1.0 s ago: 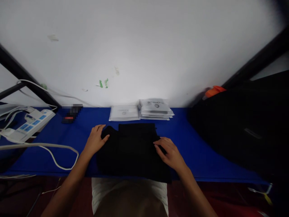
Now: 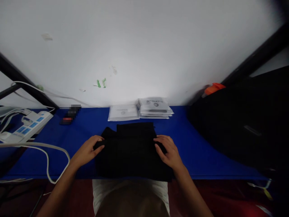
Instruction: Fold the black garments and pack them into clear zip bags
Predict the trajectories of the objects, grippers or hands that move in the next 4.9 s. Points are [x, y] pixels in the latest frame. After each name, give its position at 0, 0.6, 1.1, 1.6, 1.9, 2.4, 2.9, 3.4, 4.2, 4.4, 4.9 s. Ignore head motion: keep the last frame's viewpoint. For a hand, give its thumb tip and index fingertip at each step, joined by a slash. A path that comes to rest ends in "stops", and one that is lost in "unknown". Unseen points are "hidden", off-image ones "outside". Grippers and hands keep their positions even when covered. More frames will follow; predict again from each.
black garment: [129, 149] [133, 148] [127, 147] [143, 152] [146, 151] [148, 151] [147, 152] [139, 153] [138, 149] [142, 142] [136, 142]
frosted zip bag with logo: [124, 112] [124, 112] [124, 112] [124, 112] [124, 112] [124, 112] [124, 113] [129, 135] [137, 142] [138, 141] [135, 140]
left hand: [103, 144]/[101, 144] [120, 142]/[121, 137] [113, 143]/[108, 142] [142, 155]/[143, 145] [141, 152]/[146, 148] [122, 122]/[123, 121] [113, 120]/[118, 117] [122, 156]/[136, 143] [123, 155]/[130, 156] [123, 152]/[128, 154] [121, 149]/[124, 153]
right hand: [156, 145]/[153, 141] [148, 152]/[145, 146] [148, 151]/[145, 145] [153, 148]/[148, 144] [153, 152]/[145, 140] [158, 156]/[150, 153] [161, 158]/[144, 142] [147, 159]/[132, 143] [141, 152]/[134, 144] [131, 159]/[127, 151] [138, 147]/[133, 147]

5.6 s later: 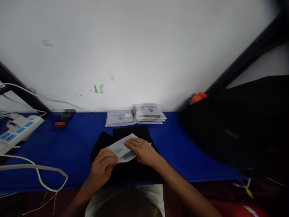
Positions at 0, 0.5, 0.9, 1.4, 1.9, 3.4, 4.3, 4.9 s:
frosted zip bag with logo: [126, 148] [146, 109] [146, 109] [150, 108] stops
black garment: [126, 158] [126, 158] [126, 158] [126, 158] [124, 163] [124, 147] [117, 144] [125, 144]
left hand: [115, 160]/[118, 160] [118, 169]/[118, 152] [119, 169]/[118, 152] [114, 176]/[114, 157] [97, 175]/[101, 173] [94, 145]/[97, 147] [93, 138]/[89, 132] [109, 146]/[102, 141]
right hand: [137, 154]/[125, 144] [150, 115]/[147, 105] [145, 117]/[147, 108] [144, 127]/[147, 113] [156, 178]/[148, 170] [149, 152]/[146, 151] [144, 161]/[138, 153] [144, 162]/[139, 153]

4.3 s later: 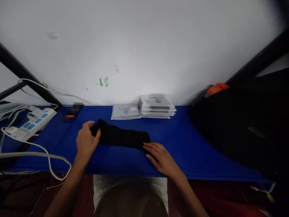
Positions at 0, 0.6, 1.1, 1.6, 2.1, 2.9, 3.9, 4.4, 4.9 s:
black garment: [121, 136] [129, 137] [138, 140] [142, 153] [147, 172] [136, 154] [138, 145] [139, 141] [143, 136]
frosted zip bag with logo: [126, 112] [126, 112] [126, 112] [126, 112] [125, 117] [133, 135] [137, 137] [139, 136] [141, 134]
left hand: [99, 129]/[95, 124] [114, 138]/[107, 133] [143, 161]/[146, 149] [127, 124]/[128, 123] [116, 125]/[123, 124] [120, 148]/[134, 136] [123, 153]/[139, 146] [124, 149]/[129, 150] [126, 147]/[130, 148]
right hand: [148, 154]/[143, 147] [149, 155]/[144, 146] [152, 153]/[148, 145] [141, 177]/[140, 149] [161, 179]/[144, 166] [152, 161]/[135, 147] unknown

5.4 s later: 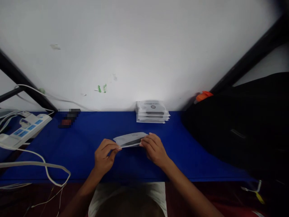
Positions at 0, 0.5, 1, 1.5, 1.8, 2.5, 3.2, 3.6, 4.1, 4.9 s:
black garment: [133, 142] [134, 150] [154, 107] stops
frosted zip bag with logo: [131, 140] [133, 147] [157, 102] [154, 108] [154, 108] [155, 104] stops
left hand: [119, 146]/[120, 149] [121, 155]/[121, 158] [118, 161]/[120, 154] [119, 161]/[120, 155] [121, 162]/[122, 153] [124, 130]/[122, 121] [124, 131]/[122, 122] unknown
right hand: [142, 144]/[140, 144] [141, 152]/[137, 140] [159, 113]/[153, 100] [146, 116]/[150, 107] [147, 115]/[151, 105] [127, 137]/[126, 127] stops

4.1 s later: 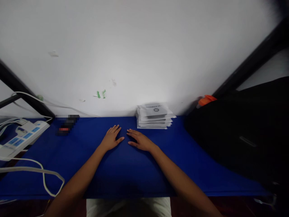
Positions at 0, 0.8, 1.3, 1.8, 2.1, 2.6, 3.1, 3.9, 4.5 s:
black garment: [156, 110] [156, 110] [156, 110] [156, 110] [156, 110] [156, 110] [156, 111] [139, 121] [123, 138]
frosted zip bag with logo: [156, 110] [156, 110] [156, 110] [156, 110] [156, 110] [156, 110] [156, 110] [139, 121] [123, 137]
right hand: [128, 144]/[125, 134] [128, 144]/[126, 134] [128, 144]/[125, 134] [128, 143]/[125, 134] [128, 143]/[125, 134] [128, 144]/[125, 134] [155, 123]/[147, 115] [145, 127]/[139, 123] [130, 144]/[123, 141]

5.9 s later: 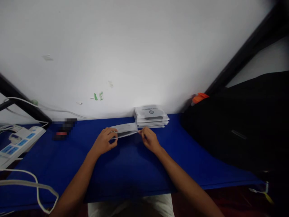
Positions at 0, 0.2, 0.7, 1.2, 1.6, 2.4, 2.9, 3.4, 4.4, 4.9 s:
black garment: [125, 131] [125, 131] [123, 131] [119, 134] [118, 135] [133, 148] [130, 151] [126, 149] [128, 155] [127, 149]
frosted zip bag with logo: [124, 130] [124, 130] [122, 131] [121, 129] [117, 126] [121, 123] stops
left hand: [117, 139]/[118, 139] [113, 138]/[114, 139] [113, 142]/[111, 140] [114, 134]/[115, 134] [112, 137]/[116, 130] [120, 129]/[120, 124] [126, 154]/[125, 135] [114, 152]/[115, 142] [111, 142]/[112, 141] [113, 152]/[114, 149]
right hand: [141, 136]/[141, 141] [142, 133]/[146, 139] [141, 134]/[145, 139] [126, 143]/[118, 140] [122, 135]/[116, 131] [145, 144]/[142, 143] [137, 154]/[133, 150] [147, 154]/[135, 147] [149, 148]/[145, 145] [143, 152]/[141, 148]

